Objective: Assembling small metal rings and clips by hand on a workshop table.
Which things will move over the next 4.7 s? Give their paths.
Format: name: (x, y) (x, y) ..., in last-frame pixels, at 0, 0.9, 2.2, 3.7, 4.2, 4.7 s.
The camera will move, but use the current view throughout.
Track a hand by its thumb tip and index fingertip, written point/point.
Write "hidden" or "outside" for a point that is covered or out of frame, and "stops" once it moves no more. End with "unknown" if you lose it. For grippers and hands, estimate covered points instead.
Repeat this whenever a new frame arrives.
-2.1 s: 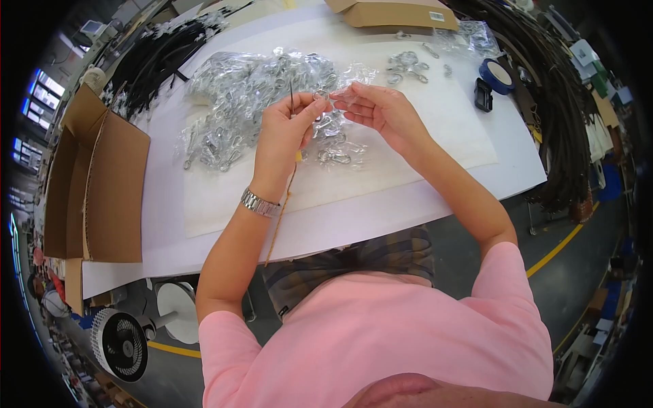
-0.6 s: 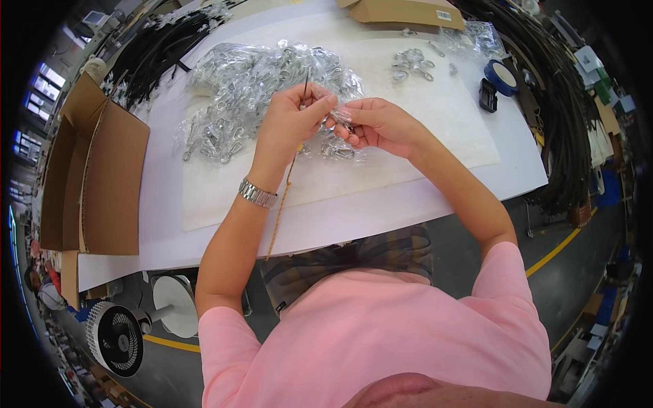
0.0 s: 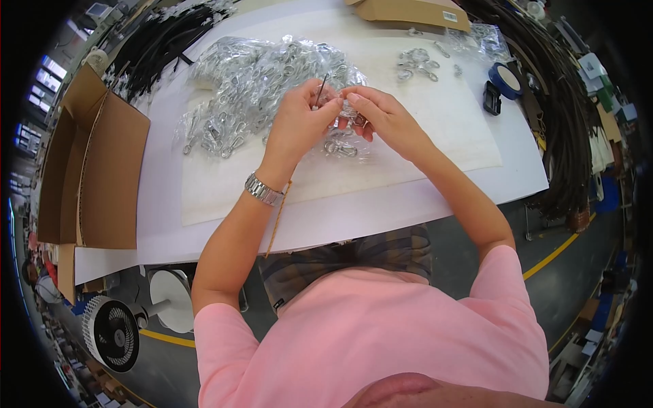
yellow-handled snips with cord: (310, 114) (298, 118) (297, 112) (333, 120) (334, 121) (326, 143)
metal snap clip in clear wrapper: (348, 115) (336, 100) hidden hidden hidden hidden
metal snap clip in clear wrapper: hidden hidden (329, 143) (375, 87) (356, 97) (357, 102)
left hand: (345, 102)/(339, 108) (319, 89)/(327, 85) (317, 93)/(326, 96) (365, 97)/(361, 97) (365, 108)/(366, 112) (364, 108)/(368, 118)
right hand: (349, 102)/(338, 103) (356, 103)/(348, 110) (347, 148)/(353, 144) (372, 84)/(361, 88) (365, 84)/(355, 98) (379, 71)/(355, 81)

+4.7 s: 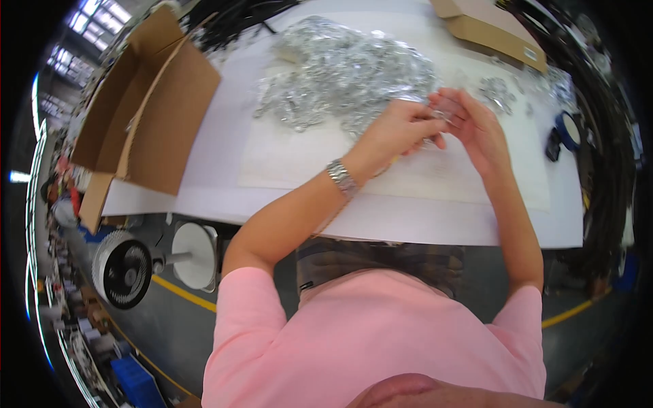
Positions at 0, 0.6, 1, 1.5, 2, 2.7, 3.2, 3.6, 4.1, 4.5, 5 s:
yellow-handled snips with cord: (403, 146) (393, 112) (397, 120) (399, 110) (399, 109) (408, 112) (386, 95) (412, 118) (395, 104) (380, 112) (362, 99)
metal snap clip in clear wrapper: (441, 116) (429, 105) (432, 108) (436, 100) (450, 113) (440, 128) (415, 103) (425, 105) (479, 106) stops
left hand: (447, 124)/(446, 134) (424, 94)/(429, 100) (429, 104)/(430, 101) (427, 96)/(424, 103) (435, 97)/(432, 110) (438, 110)/(437, 113) (405, 88)/(416, 85) (424, 111)/(434, 102) (415, 100)/(419, 101) (405, 99)/(408, 107) (387, 81)/(392, 87)
right hand: (467, 93)/(442, 95) (468, 93)/(447, 96) (462, 97)/(440, 95) (461, 92)/(439, 88) (457, 102)/(444, 89) (446, 118)/(435, 127) (438, 109)/(430, 115) (438, 110)/(429, 112) (479, 95)/(481, 88) (412, 111)/(418, 104) (420, 96)/(423, 98)

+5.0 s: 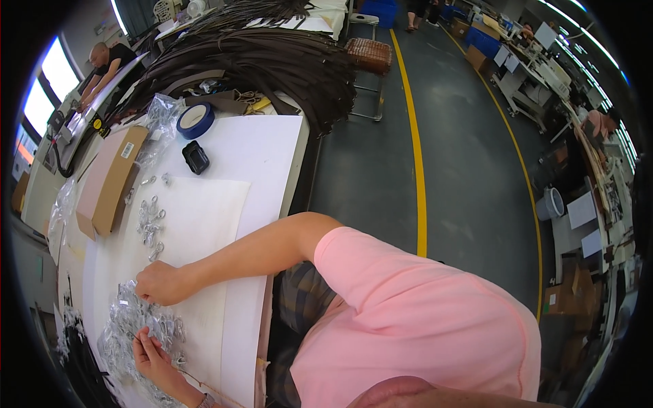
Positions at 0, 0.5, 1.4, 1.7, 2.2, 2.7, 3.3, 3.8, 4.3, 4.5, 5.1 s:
yellow-handled snips with cord: (156, 354) (158, 351) (163, 351) (160, 349) (156, 345) (157, 330) (169, 331) (166, 329) (159, 335) stops
metal snap clip in clear wrapper: hidden (139, 309) (157, 325) (161, 327) (173, 315) (156, 302) (157, 307) (160, 303) (156, 304) (152, 306) (149, 304)
left hand: (141, 330)/(146, 325) (137, 329)/(141, 323) (146, 329)/(157, 336) (146, 331)/(162, 349) (149, 325)/(154, 325) (149, 308)/(148, 299) (160, 306)/(169, 306) (163, 307)/(166, 306) (148, 313)/(151, 309) (147, 315)/(149, 309) (146, 316)/(146, 309)
right hand: (154, 297)/(155, 295) (140, 309)/(143, 306) (158, 329)/(159, 327) (157, 332)/(161, 333) (170, 324)/(180, 326) (138, 294)/(142, 301) (137, 292)/(144, 308) (143, 286)/(148, 300) (141, 273)/(144, 285) (142, 281)/(146, 290) (147, 287)/(143, 295)

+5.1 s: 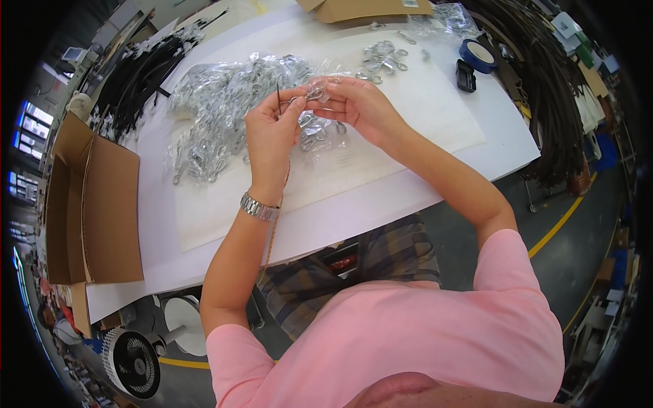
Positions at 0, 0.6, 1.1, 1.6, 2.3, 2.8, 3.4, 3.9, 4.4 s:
yellow-handled snips with cord: (282, 120) (295, 120) (281, 117) (287, 118) (291, 125) (287, 109) (286, 113) (289, 116) (289, 123)
metal snap clip in clear wrapper: (315, 94) (320, 95) (314, 113) (308, 106) (313, 95) (378, 49) hidden hidden hidden
metal snap clip in clear wrapper: hidden hidden hidden hidden hidden (339, 123) (348, 106) (318, 113) (325, 123)
left hand: (305, 96)/(307, 93) (315, 98)/(312, 87) (303, 97)/(305, 100) (307, 98)/(307, 106) (309, 104)/(320, 91) (297, 97)/(306, 94) (303, 100)/(308, 103) (314, 101)/(314, 119) (319, 106)/(308, 127)
right hand: (333, 84)/(316, 83) (322, 91)/(306, 92) (316, 100)/(302, 101) (314, 112)/(317, 114) (320, 95)/(320, 112) (377, 39)/(362, 49) (360, 113)/(363, 104) (325, 111)/(327, 111) (328, 112)/(327, 122)

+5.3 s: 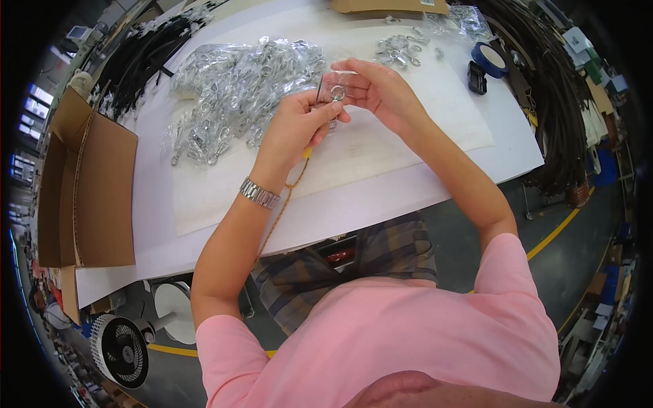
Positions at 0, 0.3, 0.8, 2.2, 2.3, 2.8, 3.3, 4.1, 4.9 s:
yellow-handled snips with cord: (313, 116) (297, 103) (291, 99) (297, 109) (296, 108) (287, 108) (314, 120) (279, 95) (287, 96)
metal snap clip in clear wrapper: (336, 102) (320, 79) (324, 79) (316, 95) (317, 94) (320, 84) (330, 85) (406, 75) (406, 75)
metal snap clip in clear wrapper: hidden hidden hidden hidden hidden hidden hidden (318, 114) (323, 86)
left hand: (343, 103)/(345, 106) (324, 84)/(325, 86) (312, 78)/(319, 76) (318, 93)/(319, 90) (315, 92)/(317, 89) (309, 86)/(321, 95) (329, 93)/(343, 100) (293, 75)/(304, 77) (310, 79)/(315, 92)
right hand: (356, 55)/(336, 68) (353, 60)/(337, 70) (352, 59)/(336, 70) (326, 107)/(323, 100) (326, 106)/(323, 99) (332, 93)/(330, 106) (339, 89)/(342, 87) (325, 120)/(330, 109) (337, 69)/(335, 76)

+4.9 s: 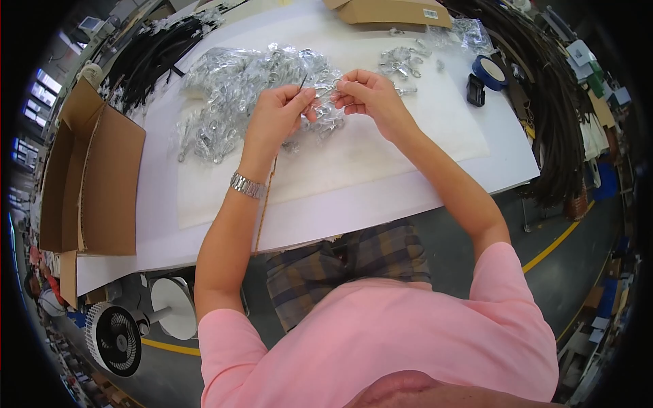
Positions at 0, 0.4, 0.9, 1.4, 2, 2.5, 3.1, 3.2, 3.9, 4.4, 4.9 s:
yellow-handled snips with cord: (293, 105) (304, 115) (316, 121) (308, 117) (295, 107) (306, 111) (299, 109) (304, 110) (302, 111) (297, 121) (306, 131)
metal snap clip in clear wrapper: (326, 97) (331, 100) (337, 107) (333, 104) (329, 93) (332, 91) (332, 115) (334, 116) (327, 110) (331, 100) (332, 96)
left hand: (315, 90)/(319, 103) (323, 92)/(330, 107) (341, 106)/(346, 113) (334, 108)/(336, 109) (320, 91)/(325, 91) (330, 95)/(329, 89) (326, 94)/(324, 102) (329, 96)/(325, 104) (323, 97)/(322, 100) (318, 102)/(331, 87) (329, 105)/(337, 86)
right hand: (341, 81)/(339, 88) (342, 82)/(342, 89) (350, 72)/(348, 81) (349, 80)/(336, 87) (357, 72)/(343, 85) (345, 83)/(328, 92) (333, 105)/(329, 120) (334, 107)/(331, 120) (332, 112)/(332, 112) (341, 98)/(341, 111) (337, 99)/(337, 114)

